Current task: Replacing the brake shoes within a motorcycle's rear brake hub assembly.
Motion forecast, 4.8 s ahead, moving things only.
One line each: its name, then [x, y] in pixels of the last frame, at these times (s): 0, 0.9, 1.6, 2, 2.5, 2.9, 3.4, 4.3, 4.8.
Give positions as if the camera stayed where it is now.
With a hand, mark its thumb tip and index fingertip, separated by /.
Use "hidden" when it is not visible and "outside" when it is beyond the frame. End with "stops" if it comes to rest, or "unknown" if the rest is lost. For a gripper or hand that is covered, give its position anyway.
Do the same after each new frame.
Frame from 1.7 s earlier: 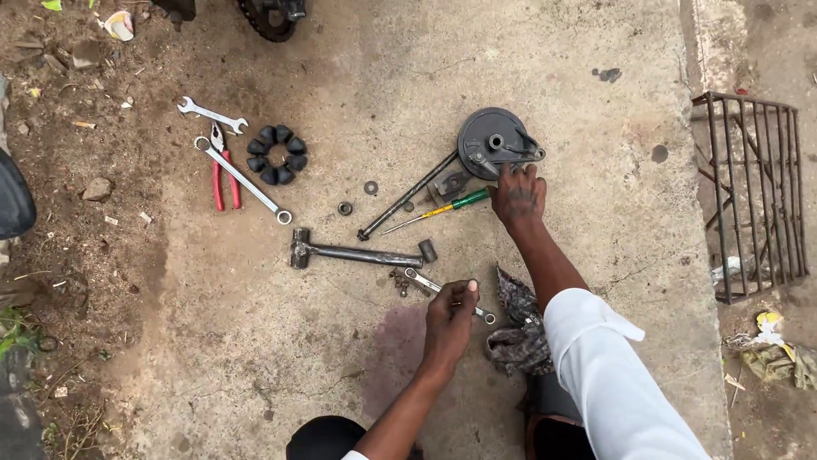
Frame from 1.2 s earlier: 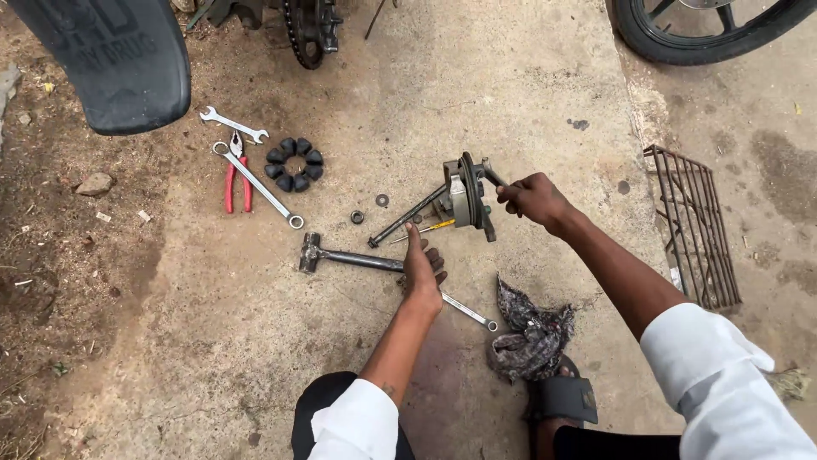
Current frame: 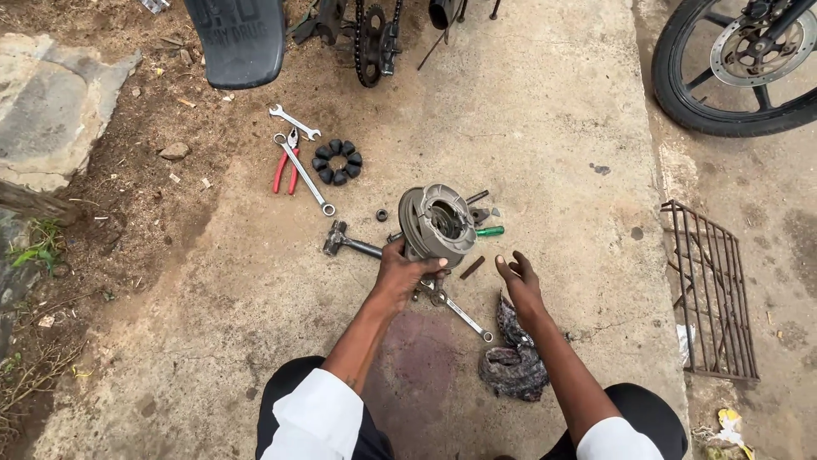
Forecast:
round metal brake panel with brake shoes and lever: [437, 225] [478, 230] [474, 236] [479, 242] [499, 246] [486, 227] [501, 251] [504, 249] [483, 234]
left hand: [445, 260]/[434, 240] [472, 277]/[470, 251] [456, 271]/[460, 241] [459, 279]/[465, 248] [482, 290]/[485, 258] [471, 270]/[470, 250] [490, 299]/[483, 264] [508, 288]/[497, 263] [497, 278]/[484, 257]
right hand: [501, 260]/[520, 254] [497, 286]/[489, 281] [482, 293]/[479, 282] [504, 302]/[488, 275] [486, 290]/[480, 269] [486, 290]/[488, 283] [481, 290]/[476, 277] [487, 287]/[480, 267] [485, 283]/[483, 260]

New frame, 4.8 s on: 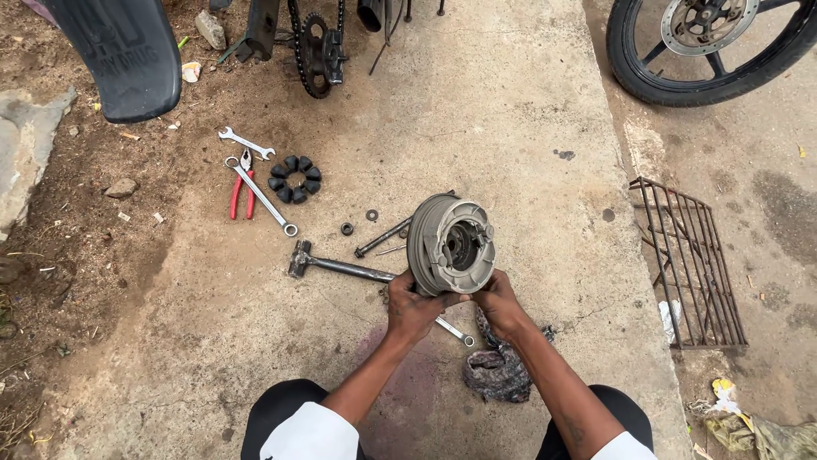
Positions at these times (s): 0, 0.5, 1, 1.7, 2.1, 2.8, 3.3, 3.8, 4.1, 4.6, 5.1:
round metal brake panel with brake shoes and lever: [452, 245] [443, 240] [445, 244] [447, 245] [450, 252] [451, 254] [423, 238] [414, 247] [429, 260] [434, 251] [378, 266]
dirty grey patterned rag: [498, 369] [498, 369] [498, 369] [498, 369] [498, 369] [498, 369] [504, 365] [482, 264] [433, 247] [454, 241] [452, 299]
left hand: [464, 295]/[450, 274] [456, 292]/[444, 276] [453, 296]/[444, 275] [457, 299]/[448, 277] [401, 257]/[428, 264] [459, 304]/[454, 279] [432, 287]/[423, 250] [408, 281]/[404, 247] [432, 301]/[422, 283] [438, 256]/[428, 253] [330, 236]/[337, 246]
right hand: [459, 297]/[455, 273] [468, 304]/[450, 272] [446, 300]/[464, 260] [477, 269]/[457, 272] [470, 272]/[469, 251] [477, 278]/[471, 292] [485, 391]/[497, 336] [515, 262]/[509, 252] [433, 266]/[461, 230] [455, 239]/[458, 231] [480, 300]/[467, 282]

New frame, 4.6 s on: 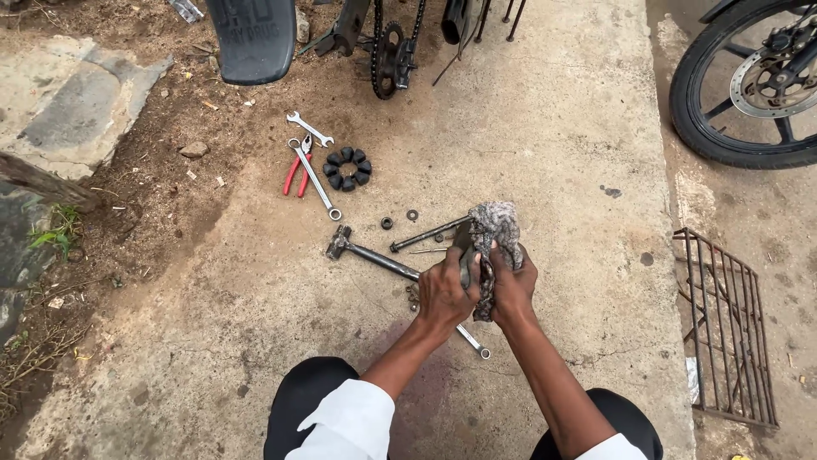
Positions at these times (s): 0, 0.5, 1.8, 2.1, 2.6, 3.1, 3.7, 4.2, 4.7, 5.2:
round metal brake panel with brake shoes and lever: [470, 254] [414, 258] [414, 272] [409, 277] [435, 284] [427, 237] [443, 257] [469, 271] [462, 269] [435, 268]
dirty grey patterned rag: [494, 245] [476, 304] [441, 283] [531, 246] [473, 275] [443, 333] [462, 308] [437, 333] [438, 354] [493, 228]
left hand: [474, 259]/[464, 256] [377, 220]/[381, 232] [400, 220]/[396, 234] [411, 229]/[396, 235] [447, 236]/[439, 246] [382, 202]/[394, 229] [413, 213]/[417, 234] [438, 230]/[391, 178] [444, 270]/[448, 237] [438, 260]/[417, 234]
right hand: [493, 248]/[496, 241] [503, 313]/[493, 294] [463, 340]/[473, 337] [529, 269]/[526, 261] [473, 277]/[480, 256] [474, 279]/[467, 283] [488, 275]/[488, 274] [481, 286]/[467, 287] [482, 284]/[451, 301] [457, 286]/[460, 274]

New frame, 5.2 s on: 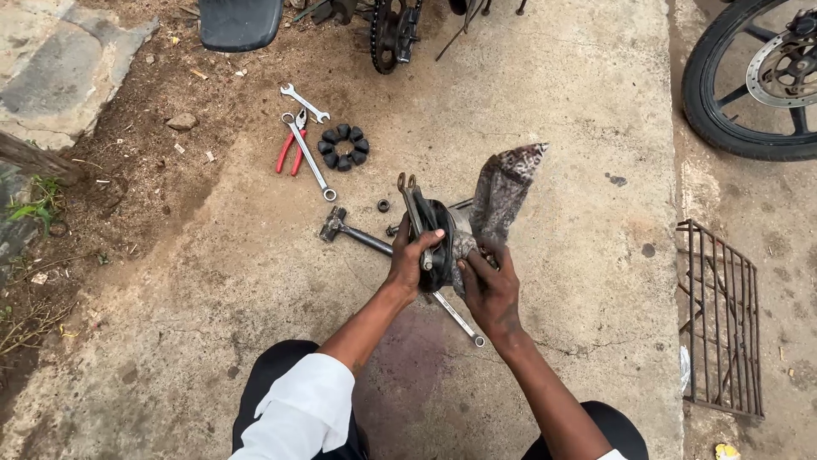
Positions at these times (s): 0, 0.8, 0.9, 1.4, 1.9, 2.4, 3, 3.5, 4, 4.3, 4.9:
round metal brake panel with brake shoes and lever: [438, 245] [410, 226] [394, 211] [377, 210] [335, 227] [326, 321] [374, 329] [348, 329] [318, 324] [305, 333] [304, 330]
dirty grey patterned rag: [498, 204] [447, 288] [414, 324] [417, 356] stops
small folded piece of brown sandpaper: [464, 251] [464, 251] [464, 251] [464, 251] [465, 249] hidden hidden [378, 310] [356, 291] [335, 306] [317, 319]
left hand: [441, 237]/[420, 210] [401, 203]/[408, 204] [381, 190]/[394, 194] [357, 189]/[384, 196] [323, 215]/[333, 219] [340, 311]/[294, 297] [349, 293]/[350, 299] [367, 350]/[323, 314] [330, 339]/[285, 314] [312, 344]/[253, 321] [330, 335]/[265, 324]
right hand: [461, 264]/[463, 251] [439, 285]/[453, 279] [404, 327]/[413, 309] [477, 264]/[475, 264] [473, 261]/[467, 250] [404, 210]/[401, 208] [400, 327]/[386, 324] [386, 316]/[379, 289] [361, 287]/[356, 275] [340, 304]/[330, 298] [328, 305]/[314, 313]

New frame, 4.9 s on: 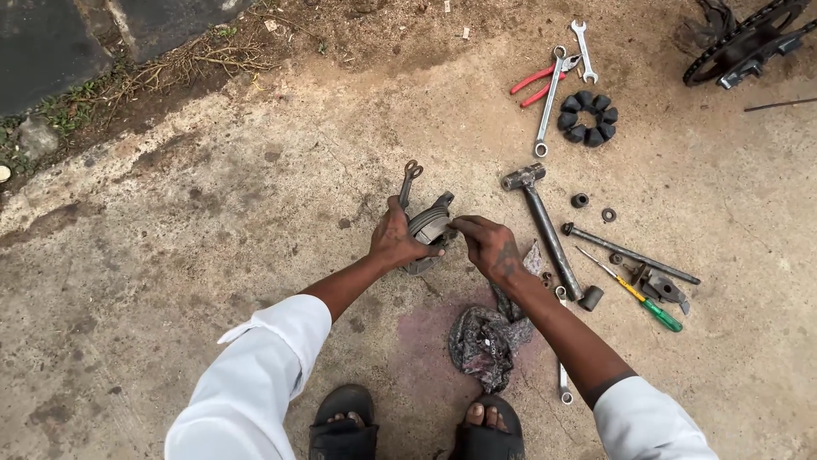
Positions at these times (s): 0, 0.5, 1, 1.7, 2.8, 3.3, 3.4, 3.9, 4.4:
left hand: [443, 254]/[402, 201] [432, 244]/[402, 204] [424, 245]/[402, 200] [426, 246]/[408, 200] [429, 251]/[403, 200] [428, 251]/[406, 206] [427, 251]/[407, 203] [431, 252]/[408, 195] [436, 258]/[412, 196]
right hand: [466, 229]/[450, 226] [462, 237]/[448, 227] [463, 244]/[444, 227] [464, 243]/[447, 230] [469, 238]/[453, 225] [466, 237]/[452, 225] [473, 234]/[460, 226] [461, 250]/[442, 236] [472, 244]/[453, 231]

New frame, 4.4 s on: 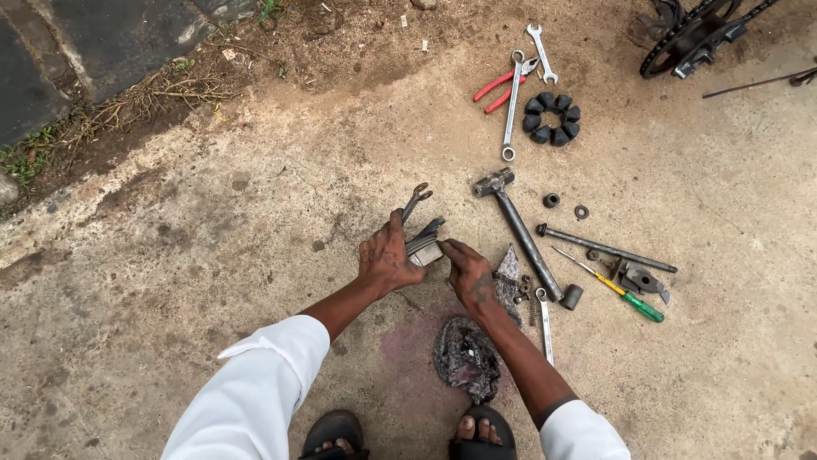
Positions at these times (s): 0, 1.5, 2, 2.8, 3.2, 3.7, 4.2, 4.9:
round metal brake panel with brake shoes and lever: [423, 247] [399, 231] stops
small folded piece of brown sandpaper: [440, 245] [415, 232] [418, 229] [403, 240] [404, 238] [418, 231] [405, 234] [401, 247]
left hand: [423, 274]/[394, 215] [402, 253]/[365, 201] [400, 257]/[369, 204] stops
right hand: [458, 256]/[438, 245] [430, 238]/[411, 231] [435, 236]/[415, 228] [426, 251]/[404, 239] [428, 252]/[400, 240] [435, 242]/[413, 228] [427, 242]/[402, 233] [427, 258]/[398, 248]

